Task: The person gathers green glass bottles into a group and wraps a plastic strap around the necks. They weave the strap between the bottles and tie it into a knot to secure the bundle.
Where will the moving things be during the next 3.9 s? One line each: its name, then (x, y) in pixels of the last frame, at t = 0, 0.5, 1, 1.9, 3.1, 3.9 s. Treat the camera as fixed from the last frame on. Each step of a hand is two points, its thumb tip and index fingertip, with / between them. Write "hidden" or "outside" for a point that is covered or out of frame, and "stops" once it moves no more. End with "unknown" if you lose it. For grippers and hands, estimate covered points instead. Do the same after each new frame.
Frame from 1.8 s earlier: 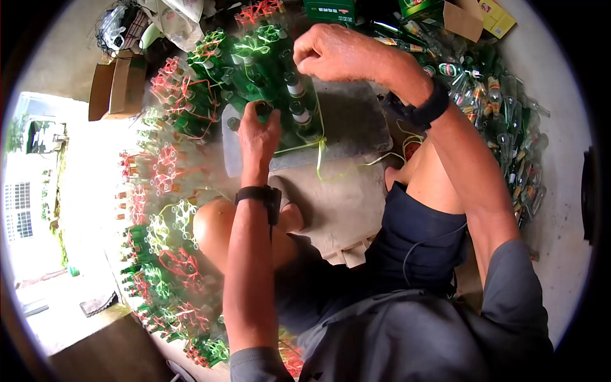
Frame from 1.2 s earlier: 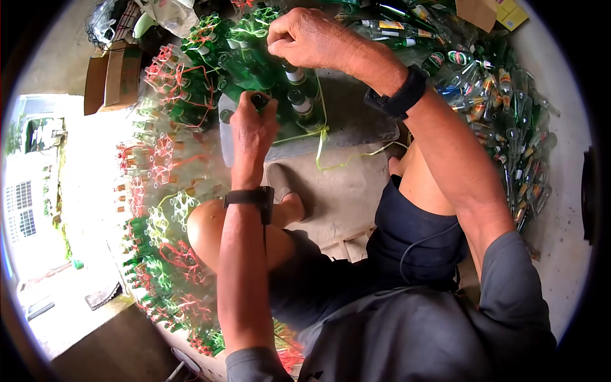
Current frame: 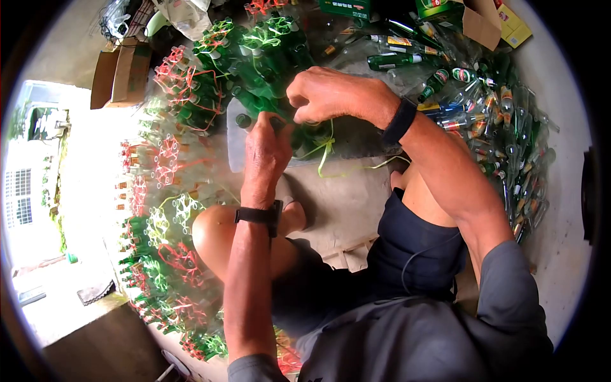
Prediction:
left hand: (290, 123)/(280, 117) (288, 127)/(277, 121) (287, 128)/(277, 120) (287, 136)/(278, 127) stops
right hand: (302, 115)/(305, 103) (272, 49)/(271, 33) (268, 57)/(269, 44) (269, 55)/(270, 43) (267, 43)/(268, 27) (269, 89)/(278, 80)

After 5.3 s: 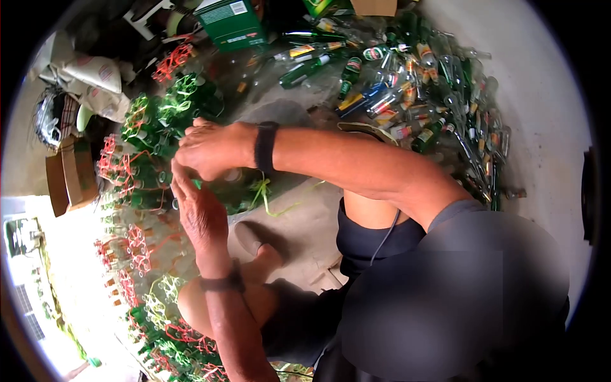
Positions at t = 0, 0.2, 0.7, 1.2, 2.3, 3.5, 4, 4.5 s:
green glass beer bottle with label: (349, 75) (349, 75) (349, 75) (349, 75) (348, 66) (258, 33) (135, 141) (150, 131)
bunch of green glass bottles: (212, 181) (214, 167) (220, 161) (225, 149) (224, 147) (206, 168) stops
left hand: (201, 181)/(177, 157) (202, 180)/(188, 156) (203, 179)/(189, 157) (205, 174)/(188, 155) (204, 174)/(185, 156) stops
right hand: (203, 166)/(196, 162) (205, 119)/(198, 119) (357, 84)/(347, 78) (369, 92)/(373, 92) (348, 89)/(341, 86) outside (115, 115)/(131, 102) (147, 139)/(159, 114)

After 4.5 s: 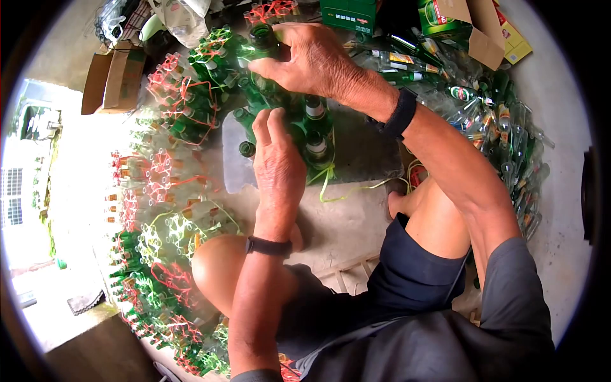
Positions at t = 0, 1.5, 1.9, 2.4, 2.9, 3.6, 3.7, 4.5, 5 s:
green glass beer bottle with label: (268, 55) (274, 89) (276, 89) (273, 88) hidden hidden hidden hidden hidden
yellow-green plastic strap: (328, 172) (328, 172) (328, 172) (328, 172) (328, 172) (326, 174) (328, 174) (330, 165) (315, 145)
left hand: (286, 136)/(280, 106) (288, 137)/(281, 107) (290, 137)/(281, 106) (292, 137)/(280, 107) (294, 146)/(274, 108) (296, 191)/(281, 176) (304, 192)/(293, 179) (333, 161)/(300, 130) (324, 146)/(307, 130)
right hand: (254, 63)/(277, 45) (275, 89)/(284, 78) (278, 94)/(281, 79) (272, 93)/(282, 81) (330, 86)/(330, 84) (320, 178)/(318, 183) (325, 180)/(324, 191) (347, 160)/(353, 159) (317, 145)/(324, 137)

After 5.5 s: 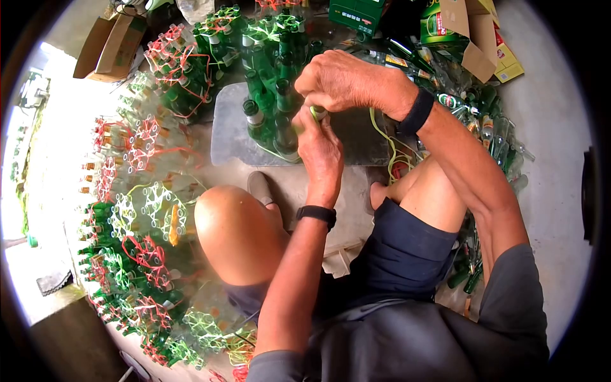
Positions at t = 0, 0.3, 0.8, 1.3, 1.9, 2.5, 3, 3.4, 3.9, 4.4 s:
yellow-green plastic strap: (314, 112) (313, 109) (320, 111) (321, 116) (324, 123) (342, 136) (365, 94) (312, 70) (229, 104) (245, 101)
left hand: (325, 116)/(312, 104) (325, 117)/(311, 102) (323, 117)/(311, 102) (324, 117)/(312, 102) (324, 134)/(308, 112) (320, 136)/(323, 127) (302, 136)/(311, 128) (294, 140)/(306, 135) (268, 143)/(288, 142) (268, 138)/(285, 139)
right hand: (312, 97)/(323, 87) (314, 89)/(326, 84) (331, 96)/(341, 96) (339, 126)/(341, 123) (351, 141)/(347, 138) (379, 140)/(389, 137) (458, 51)/(465, 59) outside/(400, 2) (245, 30)/(252, 26) (253, 34)/(262, 30)

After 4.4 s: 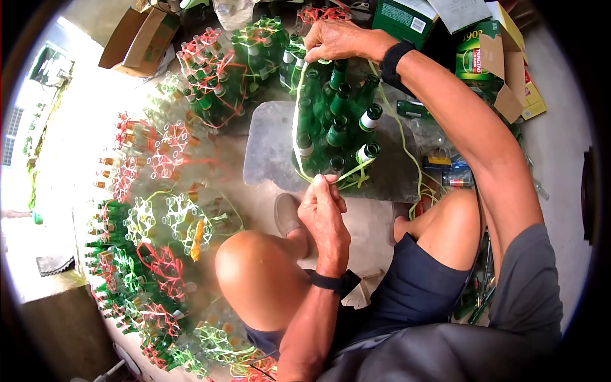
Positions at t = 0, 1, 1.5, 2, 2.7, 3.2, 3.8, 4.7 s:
yellow-green plastic strap: (295, 129) (330, 171) (337, 167) (332, 163) (332, 162) (331, 161) (338, 163) (339, 163)
left hand: (319, 174)/(335, 177) (320, 161)/(329, 167) (384, 170)/(362, 154) (368, 153)/(356, 143) (371, 153)/(363, 151) (373, 153)/(364, 150) (372, 157)/(366, 147) (344, 176)/(326, 168)
right hand: (308, 57)/(316, 53) (364, 65)/(370, 73) (380, 81)/(378, 85) (387, 90)/(393, 93) (384, 91)/(393, 96) (388, 93)/(391, 97) (390, 117)/(392, 118) (380, 152)/(390, 135)

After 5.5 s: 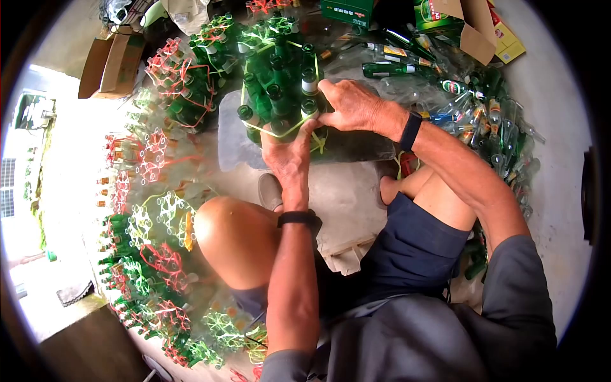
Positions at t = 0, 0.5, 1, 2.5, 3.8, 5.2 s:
bunch of green glass bottles: (281, 97) (278, 96) (278, 98) (269, 107) (274, 104) (280, 99)
left hand: (309, 116)/(290, 118) (307, 117)/(289, 119) (308, 119)/(289, 117) (307, 119)/(289, 119) (309, 116)/(288, 119) (286, 131)/(272, 141)
right hand: (317, 118)/(332, 93) (320, 116)/(329, 96) (330, 121)/(333, 114) (300, 113)/(300, 107) (299, 94)/(304, 85) (334, 120)/(339, 116)

